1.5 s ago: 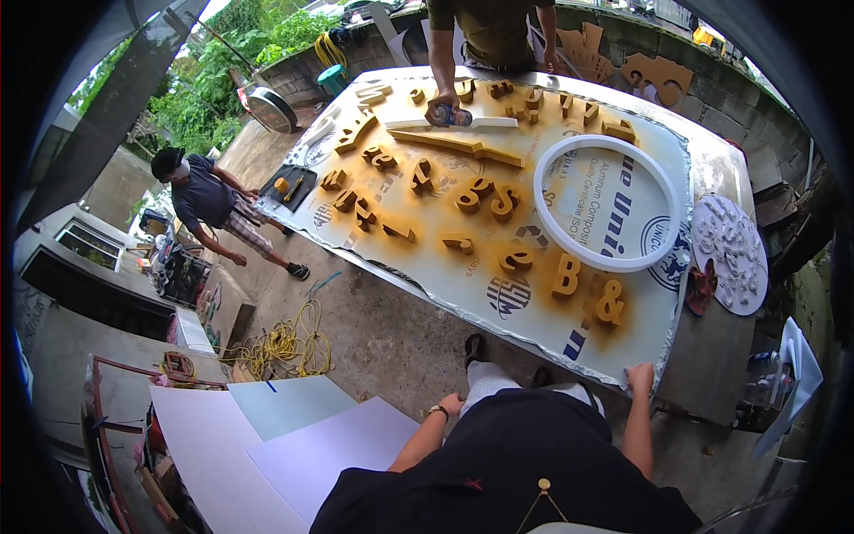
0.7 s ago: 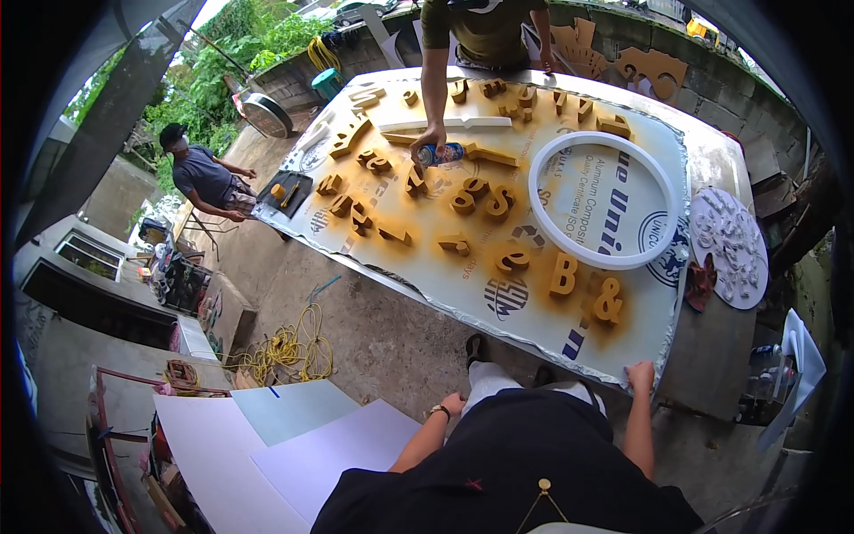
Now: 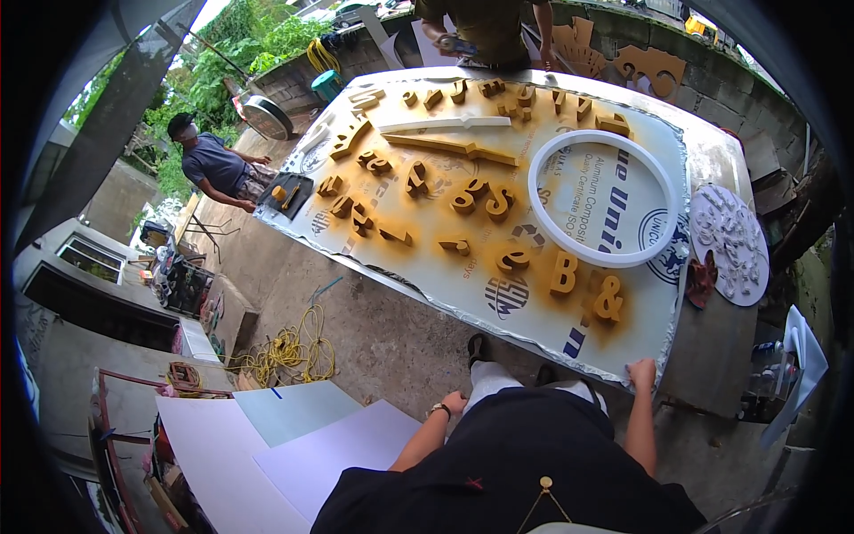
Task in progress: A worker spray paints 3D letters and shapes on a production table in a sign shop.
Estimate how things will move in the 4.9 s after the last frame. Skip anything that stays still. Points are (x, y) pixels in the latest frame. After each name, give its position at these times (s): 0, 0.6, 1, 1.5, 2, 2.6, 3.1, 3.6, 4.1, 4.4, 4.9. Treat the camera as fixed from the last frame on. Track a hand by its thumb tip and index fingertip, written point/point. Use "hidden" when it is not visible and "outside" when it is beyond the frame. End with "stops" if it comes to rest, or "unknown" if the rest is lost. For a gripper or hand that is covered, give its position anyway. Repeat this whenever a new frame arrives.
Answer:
left hand: (467, 401)/(465, 400) (466, 401)/(465, 401) (468, 402)/(465, 402) (468, 403)/(465, 401) (466, 402)/(465, 400) (466, 400)/(465, 398) (465, 396)/(462, 397) (433, 364)/(434, 364) (348, 273)/(359, 277) (347, 265)/(366, 274) (350, 264)/(364, 278)
right hand: (630, 368)/(636, 368) (630, 368)/(636, 367) (631, 367)/(637, 367) (630, 368)/(636, 368) (630, 368)/(637, 368) (635, 367)/(637, 370) (631, 368)/(639, 370) (639, 372)/(643, 373) (607, 380)/(599, 390) (542, 359)/(528, 370) (520, 336)/(507, 338)

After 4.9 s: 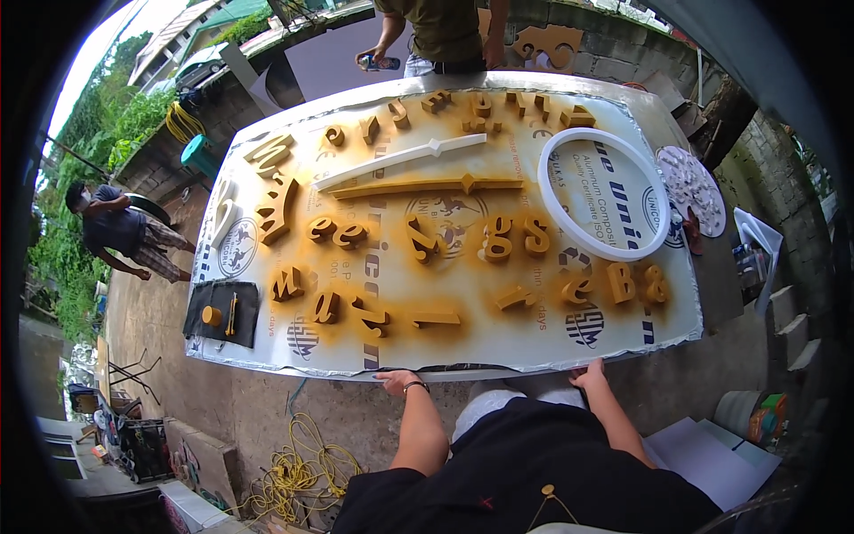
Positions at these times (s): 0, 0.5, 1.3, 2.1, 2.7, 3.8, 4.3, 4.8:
right hand: (601, 352)/(583, 359) (588, 362)/(571, 366) stops

